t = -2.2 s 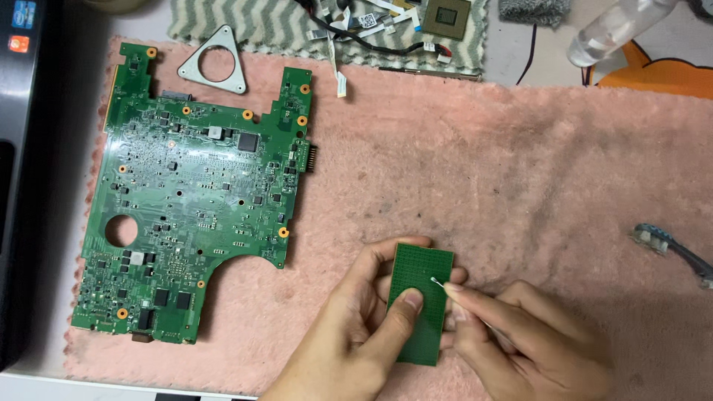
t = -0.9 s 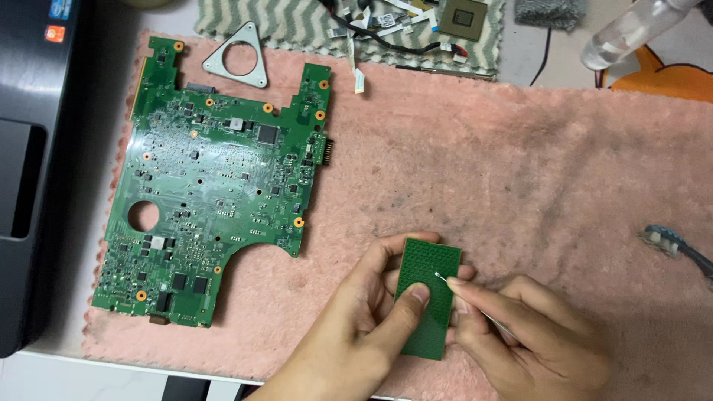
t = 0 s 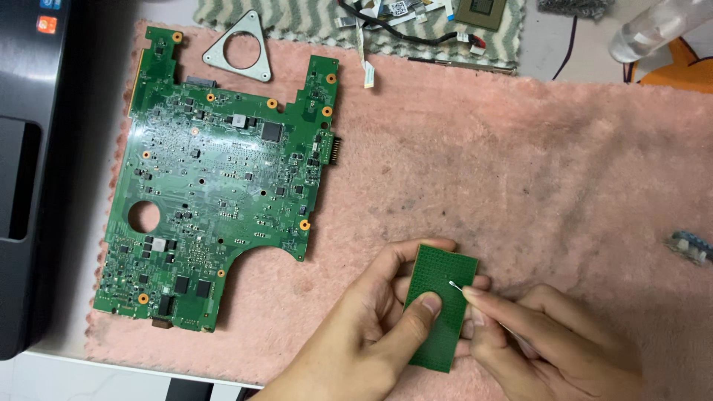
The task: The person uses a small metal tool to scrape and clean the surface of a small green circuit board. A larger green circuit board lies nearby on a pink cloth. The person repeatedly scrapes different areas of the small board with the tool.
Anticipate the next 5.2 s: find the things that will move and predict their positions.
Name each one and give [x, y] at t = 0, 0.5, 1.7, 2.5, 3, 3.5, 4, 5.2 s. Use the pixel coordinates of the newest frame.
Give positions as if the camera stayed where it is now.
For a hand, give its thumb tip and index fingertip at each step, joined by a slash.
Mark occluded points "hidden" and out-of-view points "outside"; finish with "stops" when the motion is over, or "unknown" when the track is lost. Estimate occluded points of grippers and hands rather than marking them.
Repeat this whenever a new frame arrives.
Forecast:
right hand: [491, 318]/[469, 297] [494, 318]/[472, 297] [495, 316]/[475, 292] [490, 312]/[471, 291] [489, 311]/[472, 293] [489, 314]/[470, 291] [494, 318]/[479, 292] [497, 319]/[481, 287]

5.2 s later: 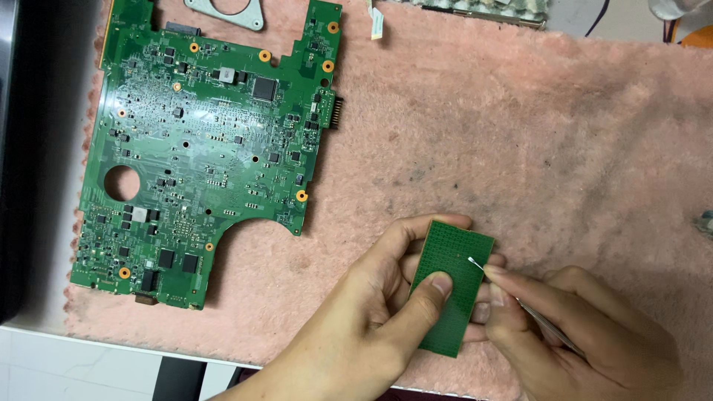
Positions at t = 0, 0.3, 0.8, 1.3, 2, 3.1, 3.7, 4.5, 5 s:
small green perforated circuit board: [448, 288] [449, 288] [448, 289] [447, 289] [445, 297] [437, 296] stops
thin metal precision screwdriver: [524, 305] [526, 305] [521, 304] [519, 305] [596, 293] [566, 278] [558, 287] [558, 282] [554, 280]
left hand: [450, 287]/[468, 235] [451, 288]/[468, 235] [450, 289]/[469, 234] [450, 288]/[469, 233] [443, 284]/[474, 238] stops
right hand: [508, 304]/[494, 269] [514, 305]/[494, 270] [507, 303]/[490, 270] [502, 301]/[488, 272] [567, 282]/[587, 284] [530, 273]/[559, 270] [515, 275]/[533, 277] [519, 276]/[551, 273] [508, 273]/[547, 274]

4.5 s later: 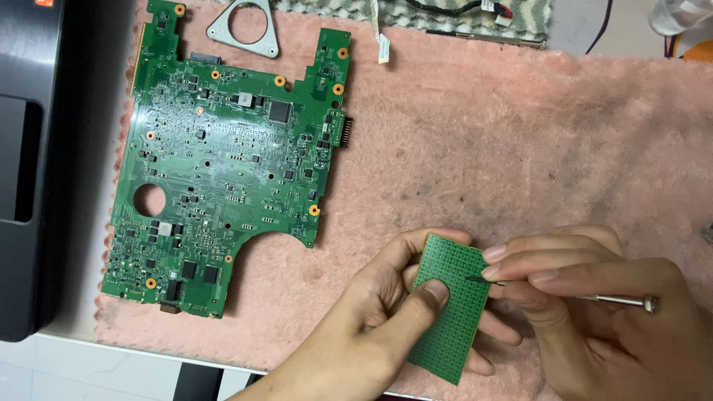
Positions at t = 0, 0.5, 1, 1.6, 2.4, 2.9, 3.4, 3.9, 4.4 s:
right hand: [525, 287]/[556, 285] [514, 284]/[552, 285] [520, 283]/[553, 284] [525, 288]/[539, 297] [529, 291]/[544, 294] [534, 292]/[544, 295] [537, 277]/[547, 294] [530, 279]/[564, 289] [514, 281]/[554, 287]

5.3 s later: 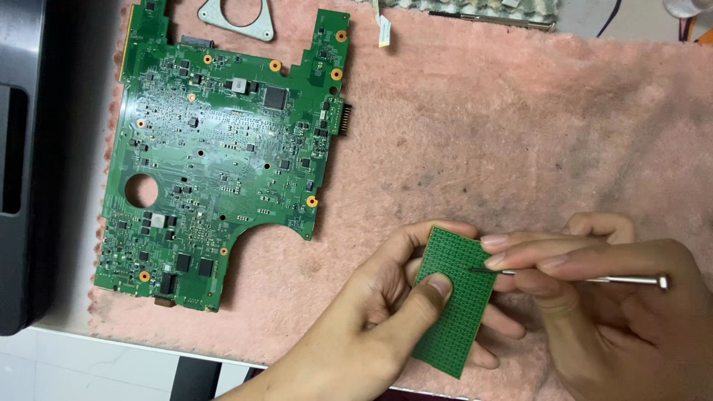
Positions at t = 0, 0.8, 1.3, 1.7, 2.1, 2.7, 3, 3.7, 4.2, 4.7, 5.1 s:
thin metal precision screwdriver: [568, 277] [565, 280] [569, 274] [558, 278] [560, 277] [559, 278] [562, 279] [557, 279] [564, 284] [579, 289] [561, 290]
right hand: [538, 269]/[564, 275] [523, 274]/[561, 278] [536, 276]/[564, 274] [525, 276]/[560, 274] [529, 276]/[556, 274] [528, 275]/[558, 276] [526, 271]/[559, 275] [528, 272]/[555, 278] [534, 273]/[567, 282] [539, 269]/[570, 271] [518, 274]/[565, 281]

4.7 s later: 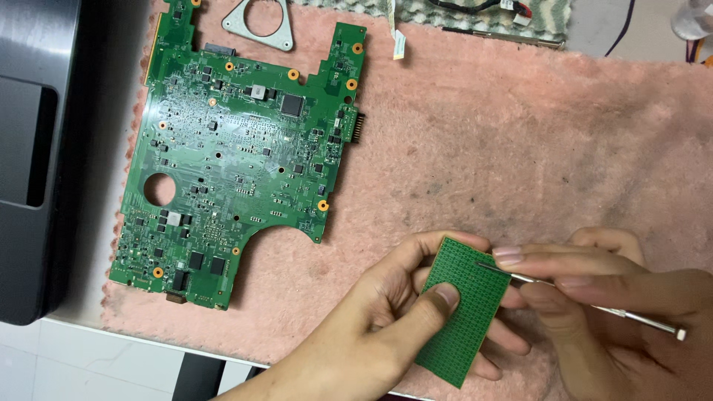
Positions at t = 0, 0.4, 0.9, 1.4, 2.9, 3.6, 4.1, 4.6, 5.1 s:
thin metal precision screwdriver: [579, 301] [561, 301] [549, 302] [558, 303] [545, 302] [549, 304] [552, 302] [537, 297] [537, 298]
right hand: [540, 280]/[570, 282] [519, 284]/[565, 292] [510, 282]/[547, 294] [520, 288]/[554, 294] [509, 283]/[538, 290] [508, 280]/[540, 292] [512, 279]/[540, 290] stops

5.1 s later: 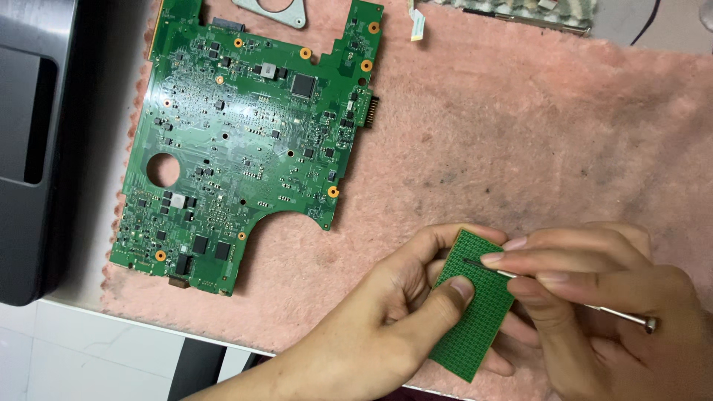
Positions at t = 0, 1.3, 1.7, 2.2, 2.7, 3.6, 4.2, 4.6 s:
thin metal precision screwdriver: [558, 293] [558, 291] [563, 293] [562, 293] [586, 295] [569, 299] [578, 298] [577, 296]
right hand: [530, 275]/[559, 282] [537, 274]/[553, 275] [536, 276]/[556, 273] [538, 277]/[559, 272] [554, 253]/[527, 282] [536, 279]/[555, 282] [548, 279]/[572, 283] [545, 277]/[570, 280]

